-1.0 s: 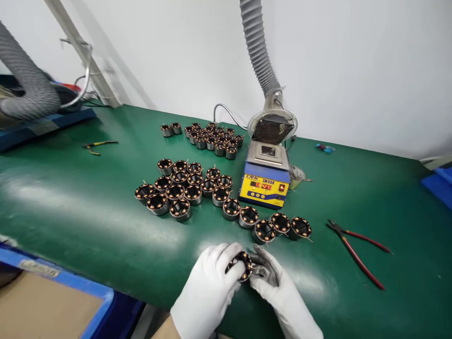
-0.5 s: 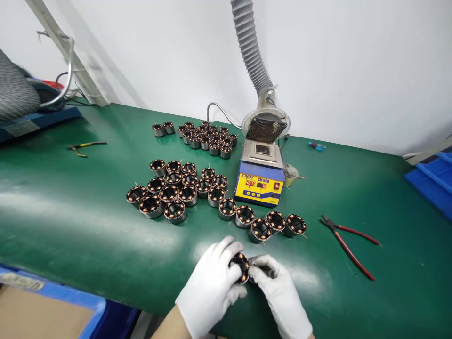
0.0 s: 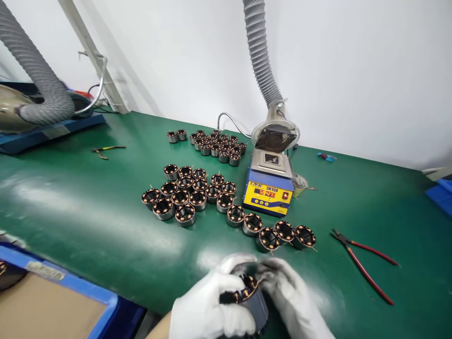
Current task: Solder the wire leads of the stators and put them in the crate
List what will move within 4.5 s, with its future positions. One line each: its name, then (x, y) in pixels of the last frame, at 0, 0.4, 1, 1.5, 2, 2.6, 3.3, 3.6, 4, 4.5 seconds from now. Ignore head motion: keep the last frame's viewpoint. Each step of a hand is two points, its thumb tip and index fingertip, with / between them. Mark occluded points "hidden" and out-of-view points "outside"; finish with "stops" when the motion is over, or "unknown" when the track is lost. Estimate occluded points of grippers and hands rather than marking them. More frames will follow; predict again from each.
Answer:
cylindrical stator with copper windings: (247, 301) (249, 285) (249, 281) (248, 276) (257, 278) (249, 286) (248, 283) stops
left hand: (253, 317)/(252, 303) (248, 313)/(258, 264) (243, 243)/(247, 263) (236, 238)/(234, 239) (253, 307)/(258, 267) (245, 257)/(242, 255) (233, 254)/(231, 241) (239, 249)/(241, 249) (245, 258)/(245, 258) (241, 240)/(238, 239)
right hand: (284, 279)/(271, 265) (261, 276)/(245, 269) (260, 276)/(242, 272) (261, 270)/(241, 265) (266, 263)/(245, 260) (257, 280)/(240, 271) (232, 286)/(253, 272) (233, 285)/(258, 261) (235, 286)/(262, 256) (233, 287)/(261, 255)

